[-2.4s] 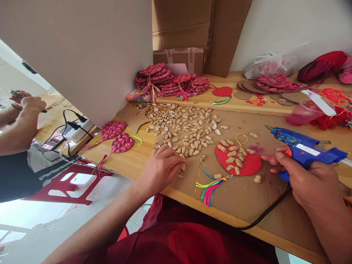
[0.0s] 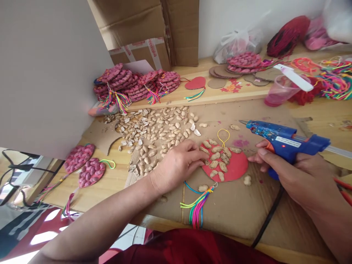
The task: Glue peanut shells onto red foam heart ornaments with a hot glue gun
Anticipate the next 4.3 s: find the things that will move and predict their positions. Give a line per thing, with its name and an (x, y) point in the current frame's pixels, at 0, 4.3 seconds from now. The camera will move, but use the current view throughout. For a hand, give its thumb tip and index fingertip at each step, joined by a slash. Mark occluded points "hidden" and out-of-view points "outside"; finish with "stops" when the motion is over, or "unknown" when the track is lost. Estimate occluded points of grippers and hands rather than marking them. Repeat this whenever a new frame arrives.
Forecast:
left hand: (203, 161)/(210, 159) (175, 143)/(180, 142)

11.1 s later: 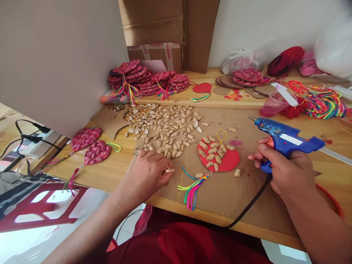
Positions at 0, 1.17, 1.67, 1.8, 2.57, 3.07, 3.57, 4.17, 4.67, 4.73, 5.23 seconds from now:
blue hot glue gun: (284, 139) (271, 140) (275, 140) (273, 139) (273, 140) (273, 140) (274, 140) (275, 140) (279, 140) stops
peanut shell: (170, 171) hidden (235, 153) stops
left hand: (170, 170)/(169, 170) (232, 153)/(226, 154) unknown
right hand: (256, 144)/(260, 143) (251, 143)/(249, 146) (252, 145)/(254, 146) (253, 144)/(256, 146) (251, 144)/(253, 144) (251, 145)/(253, 145) (251, 144)/(253, 144) (252, 144)/(254, 145) stops

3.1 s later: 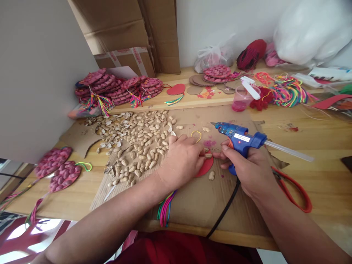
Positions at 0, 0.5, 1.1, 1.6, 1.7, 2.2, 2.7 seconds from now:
left hand: (203, 154)/(199, 157) (164, 163)/(157, 167) (123, 178)/(130, 173) (127, 184)/(133, 181) (127, 184)/(133, 181) (121, 187)/(121, 190) (113, 186)/(120, 176)

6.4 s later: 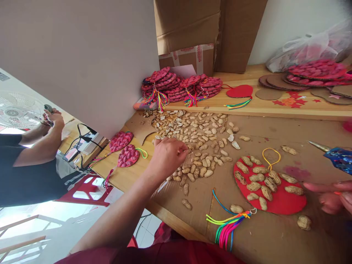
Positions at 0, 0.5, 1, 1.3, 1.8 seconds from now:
peanut shell: hidden hidden (271, 186) (295, 190) hidden
left hand: (185, 151)/(186, 153) (193, 156)/(192, 155) (261, 185)/(262, 186) (290, 188)/(280, 189) (300, 190)/(287, 190)

